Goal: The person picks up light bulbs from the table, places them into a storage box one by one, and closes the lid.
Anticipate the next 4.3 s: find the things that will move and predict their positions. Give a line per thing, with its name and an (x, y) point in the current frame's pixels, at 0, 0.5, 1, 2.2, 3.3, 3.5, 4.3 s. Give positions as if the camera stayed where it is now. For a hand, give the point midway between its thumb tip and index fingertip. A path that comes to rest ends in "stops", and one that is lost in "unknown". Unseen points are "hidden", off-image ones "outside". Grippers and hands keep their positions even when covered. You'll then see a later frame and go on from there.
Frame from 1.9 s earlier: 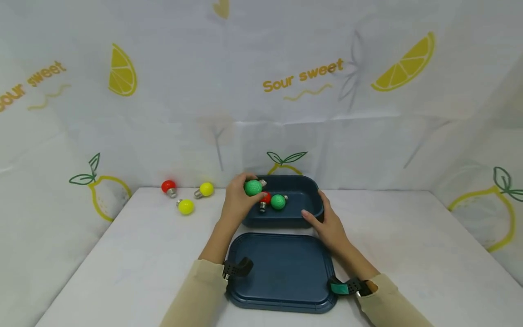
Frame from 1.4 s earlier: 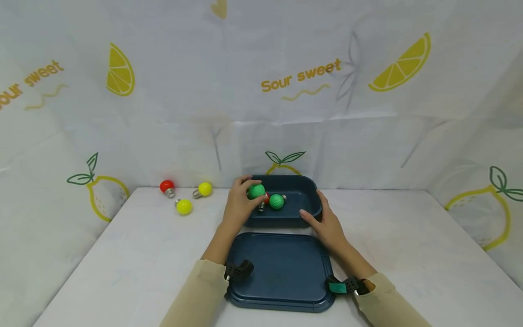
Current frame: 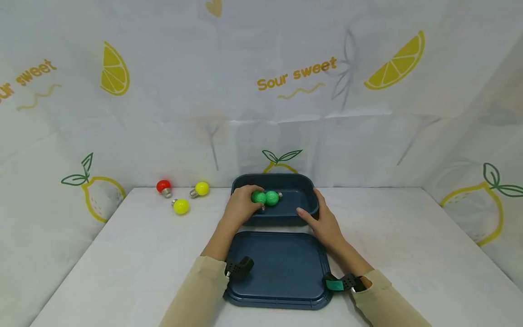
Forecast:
left hand: (269, 199) (270, 199) (270, 198) (235, 182) (191, 199) (192, 201) (195, 206)

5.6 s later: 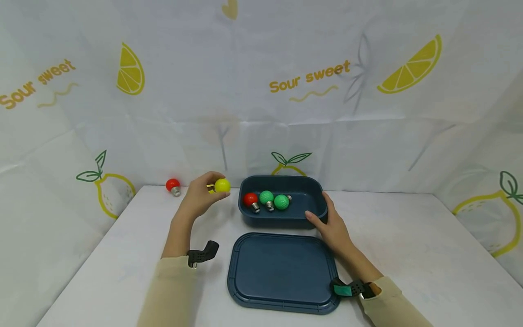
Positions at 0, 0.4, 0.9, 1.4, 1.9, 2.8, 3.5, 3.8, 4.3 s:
yellow light bulb: (221, 186) (240, 185) (258, 193) (266, 196) (265, 201) (264, 201) (258, 212) stops
left hand: (232, 186) (250, 186) (269, 193) (278, 196) (276, 201) (275, 201) (271, 196) (257, 186) (225, 180)

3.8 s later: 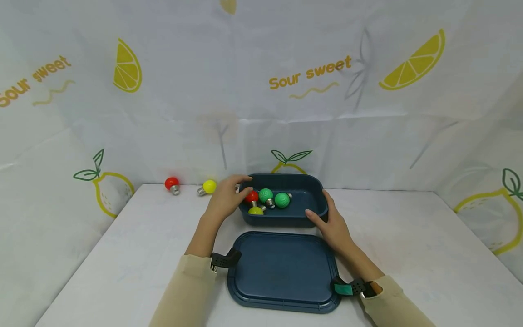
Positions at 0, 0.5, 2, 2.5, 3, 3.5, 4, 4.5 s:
yellow light bulb: (208, 187) (208, 187) (209, 193) (208, 190) (212, 185) (220, 177) (234, 177) (248, 181)
left hand: (257, 185) (224, 179) (219, 191) (217, 187) (220, 181) (231, 174) (244, 175) (260, 180)

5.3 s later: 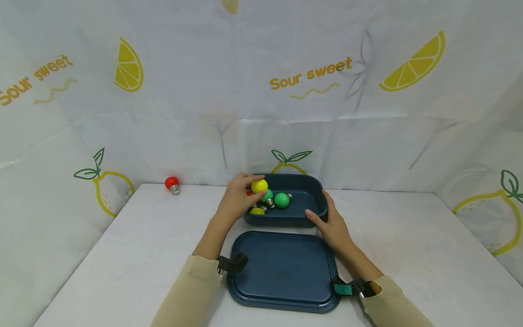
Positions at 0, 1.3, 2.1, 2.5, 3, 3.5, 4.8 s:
yellow light bulb: (259, 186) (261, 196) (262, 200) stops
left hand: (271, 186) (272, 196) (273, 199) (273, 198) (265, 186) (234, 173) (174, 177)

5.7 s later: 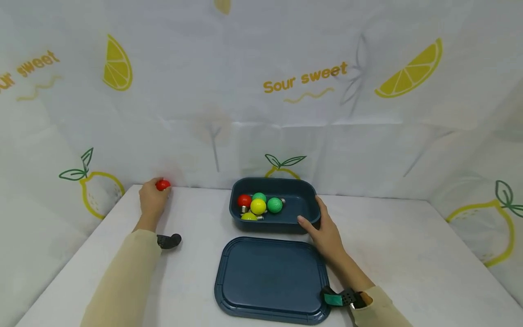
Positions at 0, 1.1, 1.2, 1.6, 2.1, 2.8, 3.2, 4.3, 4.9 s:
red light bulb: (163, 184) (192, 169) (197, 166) (219, 164) (244, 161) (261, 173) (268, 180) (273, 199) (275, 205)
left hand: (168, 183) (198, 167) (204, 164) (227, 161) (253, 158) (273, 173) (279, 180) (285, 200) (287, 206)

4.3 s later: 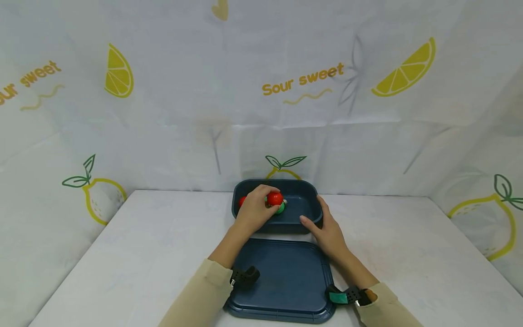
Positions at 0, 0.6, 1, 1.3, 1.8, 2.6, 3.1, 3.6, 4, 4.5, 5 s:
red light bulb: (275, 199) (277, 205) (277, 205) (276, 207) (273, 205) (275, 209) (279, 212) stops
left hand: (286, 200) (288, 206) (288, 206) (287, 207) (285, 205) (283, 206) (285, 200) (271, 195) (236, 208) (229, 238) (236, 268)

